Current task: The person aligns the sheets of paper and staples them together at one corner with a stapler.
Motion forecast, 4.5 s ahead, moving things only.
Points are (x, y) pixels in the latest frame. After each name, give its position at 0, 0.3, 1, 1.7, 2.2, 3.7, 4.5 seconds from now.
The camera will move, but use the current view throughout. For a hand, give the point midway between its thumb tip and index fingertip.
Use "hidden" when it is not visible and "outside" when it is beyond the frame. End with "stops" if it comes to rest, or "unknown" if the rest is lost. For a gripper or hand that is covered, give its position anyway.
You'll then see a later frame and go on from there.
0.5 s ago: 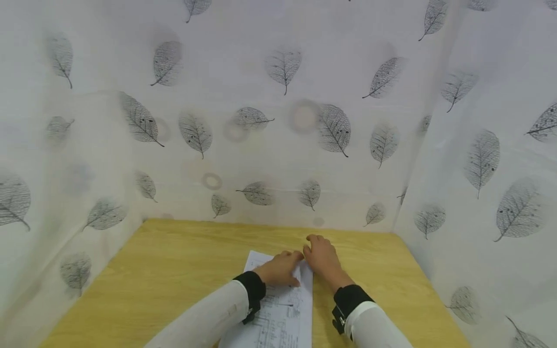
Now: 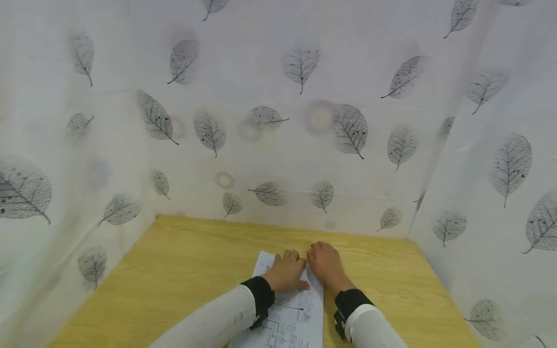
small blue stapler: hidden hidden hidden hidden hidden (328, 270) (341, 272)
left hand: (306, 279) (302, 279) (257, 295) (256, 300) stops
right hand: (309, 249) (309, 252) (308, 252) (305, 252) (302, 251) (321, 262) (340, 271)

